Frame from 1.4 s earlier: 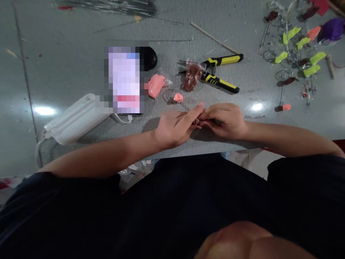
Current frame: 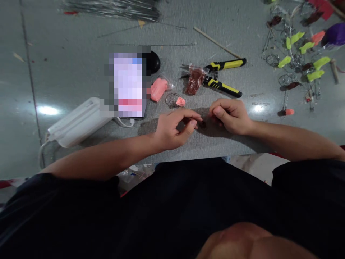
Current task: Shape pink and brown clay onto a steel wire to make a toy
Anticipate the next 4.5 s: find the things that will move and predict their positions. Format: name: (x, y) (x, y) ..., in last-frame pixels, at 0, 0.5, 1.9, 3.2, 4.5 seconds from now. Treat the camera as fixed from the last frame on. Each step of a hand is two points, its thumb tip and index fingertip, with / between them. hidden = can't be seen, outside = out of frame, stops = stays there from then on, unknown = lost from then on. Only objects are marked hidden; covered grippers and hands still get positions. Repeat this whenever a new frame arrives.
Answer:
left hand: (195, 121)/(201, 120) (193, 122)/(200, 123) (204, 122)/(203, 123) (202, 128)/(201, 121) (176, 109)/(169, 92)
right hand: (211, 112)/(211, 119) (208, 125)/(215, 122) (204, 126)/(202, 122) (207, 119)/(206, 121) (209, 126)/(212, 126)

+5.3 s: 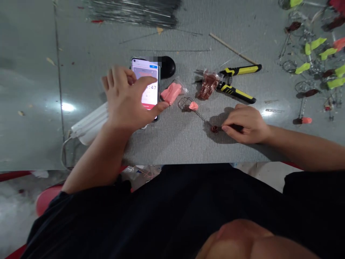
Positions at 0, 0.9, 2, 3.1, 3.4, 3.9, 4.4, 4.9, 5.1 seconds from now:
small piece of brown clay: (215, 129) (216, 139) (221, 133) (215, 129) (226, 132) (221, 135) (220, 126) (217, 130) (217, 130)
left hand: (169, 108)/(150, 80) (224, 152)/(225, 125) (221, 132)/(214, 132) (206, 133)/(212, 127) (220, 142)/(222, 132) (220, 139)/(219, 136) (212, 133)/(219, 125) (211, 131)/(216, 129) (211, 132)/(216, 129)
right hand: (221, 128)/(224, 130) (220, 148)/(218, 143) (230, 130)/(225, 132) (224, 135)/(231, 132) (222, 146)/(224, 140) (219, 144)/(214, 136) (221, 127)/(219, 130) (219, 135)/(224, 134) (220, 136)/(222, 135)

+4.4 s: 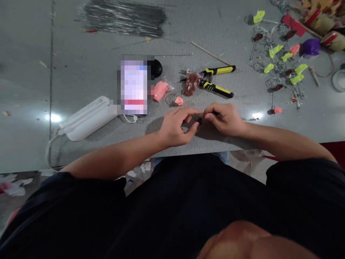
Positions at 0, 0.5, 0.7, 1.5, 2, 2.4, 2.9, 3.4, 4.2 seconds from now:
left hand: (196, 123)/(201, 115) (194, 121)/(198, 119) (194, 122)/(199, 119) (194, 124)/(198, 115) (196, 125)/(199, 119) (196, 124)/(198, 121) stops
right hand: (203, 116)/(203, 121) (202, 125)/(208, 125) (202, 125)/(206, 126) (208, 112)/(201, 114) (205, 119)/(201, 120) (205, 121)/(203, 123) (201, 123)/(203, 117) (204, 124)/(202, 123) (205, 121)/(201, 122)

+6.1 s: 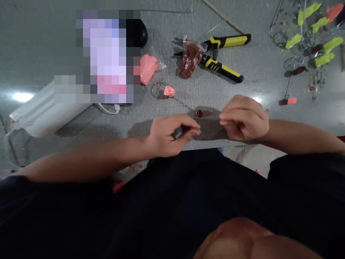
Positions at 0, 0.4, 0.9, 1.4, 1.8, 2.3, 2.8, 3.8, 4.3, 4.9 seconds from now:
small piece of brown clay: (199, 113) (199, 113) (199, 113) (201, 118) (202, 121) (204, 126) (202, 115) (199, 114) stops
left hand: (198, 132)/(199, 132) (183, 115)/(189, 119) (185, 127)/(191, 129) (198, 126)/(206, 117) (200, 131)/(214, 125) (202, 129)/(204, 131) (195, 118)/(199, 117) (194, 121)/(200, 111) (195, 119)/(201, 112) (195, 117)/(199, 112)

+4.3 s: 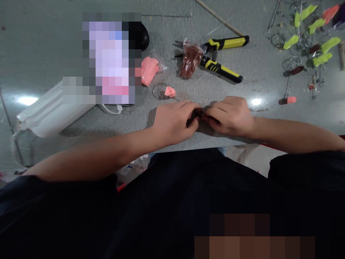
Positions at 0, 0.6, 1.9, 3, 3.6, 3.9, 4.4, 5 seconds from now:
small piece of brown clay: (200, 113) (201, 112) (200, 128) (199, 103) (198, 114) (198, 114) (198, 114) (202, 112)
left hand: (195, 119)/(201, 112) (195, 117)/(199, 112) (200, 132)/(210, 124) (189, 111)/(197, 107) (193, 111)/(190, 117) (190, 104)/(184, 102) (190, 109)/(195, 107) (197, 117)/(200, 106)
right hand: (203, 118)/(209, 117) (206, 112)/(210, 113) (203, 132)/(204, 133) (207, 106)/(201, 103) (210, 106)/(207, 107) (211, 94)/(208, 94) (203, 102)/(199, 100) (202, 111)/(203, 115)

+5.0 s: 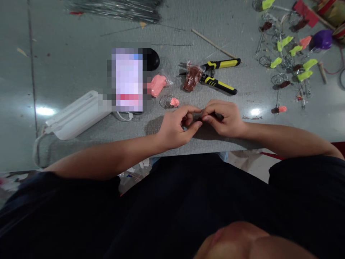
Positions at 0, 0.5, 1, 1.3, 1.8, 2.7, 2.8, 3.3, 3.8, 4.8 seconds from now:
small piece of brown clay: (202, 119) (202, 117) (198, 113) (203, 123) (205, 127) (202, 120) (202, 120) (200, 124) (201, 123) (197, 123)
left hand: (198, 123)/(201, 113) (199, 121)/(203, 115) (195, 114)/(197, 115) (201, 122)/(202, 125) (206, 133)/(207, 130) (203, 122)/(201, 112) (202, 122)/(200, 117) (204, 126)/(198, 126) (206, 129)/(200, 124) (194, 123)/(193, 124)
right hand: (202, 118)/(203, 121) (205, 124)/(197, 125) (204, 127)/(195, 116) (199, 127)/(202, 122) (201, 131)/(203, 125) (203, 126)/(203, 122) (202, 128)/(202, 123) (202, 131)/(200, 125) (204, 124)/(203, 125) (202, 124)/(202, 120)

